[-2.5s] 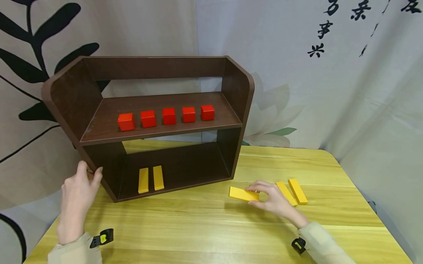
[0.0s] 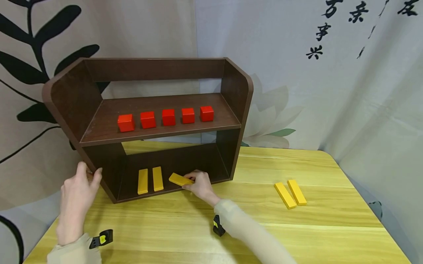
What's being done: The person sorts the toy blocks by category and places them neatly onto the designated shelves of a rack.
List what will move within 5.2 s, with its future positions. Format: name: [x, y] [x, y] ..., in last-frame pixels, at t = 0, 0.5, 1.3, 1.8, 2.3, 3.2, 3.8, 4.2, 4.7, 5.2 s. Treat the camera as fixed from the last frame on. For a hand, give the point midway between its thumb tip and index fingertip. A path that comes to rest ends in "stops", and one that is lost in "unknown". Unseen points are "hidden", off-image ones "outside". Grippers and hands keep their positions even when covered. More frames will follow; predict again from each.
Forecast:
yellow rectangular block: [182, 181] [180, 180] [175, 178] [173, 176] stops
right hand: [180, 182] [178, 183] [176, 197] [170, 196] [169, 199] [197, 192] [256, 183] [276, 187] [276, 191] [274, 195]

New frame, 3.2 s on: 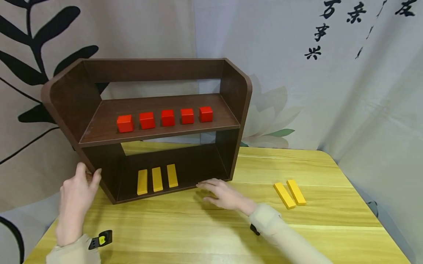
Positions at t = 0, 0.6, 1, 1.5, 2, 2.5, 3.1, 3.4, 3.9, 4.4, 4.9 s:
yellow rectangular block: [284, 195] [284, 195] [284, 195] [282, 195] [279, 195] [272, 192] [257, 188] [245, 188] [223, 185] [208, 180] [199, 180]
right hand: [197, 192] [255, 183] [275, 187] [275, 191] [274, 195] [268, 192] [253, 188] [240, 188] [220, 186] [204, 181] [196, 180]

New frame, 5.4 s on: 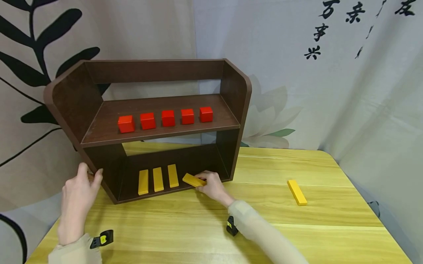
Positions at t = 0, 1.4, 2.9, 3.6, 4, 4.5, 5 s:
yellow rectangular block: [195, 181] [189, 178] [189, 174] [186, 173] stops
right hand: [191, 182] [188, 194] [183, 194] [180, 193] [180, 194] [198, 194] [245, 185]

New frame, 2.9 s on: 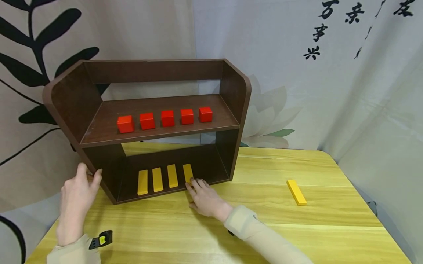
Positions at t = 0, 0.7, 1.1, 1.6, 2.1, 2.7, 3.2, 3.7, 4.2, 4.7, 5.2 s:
yellow rectangular block: [296, 192] [296, 192] [296, 192] [296, 192] [296, 192] [296, 192] [296, 192] [294, 192] [289, 188] [277, 184] [259, 181]
right hand: [183, 194] [180, 194] [180, 194] [198, 194] [245, 185] [286, 183] [290, 191] [290, 192] [285, 187] [274, 184] [255, 182]

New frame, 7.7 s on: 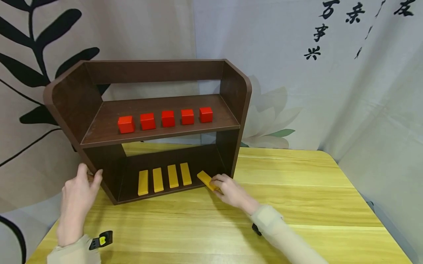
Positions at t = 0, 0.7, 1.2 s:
yellow rectangular block: [208, 181] [204, 175] [202, 174]

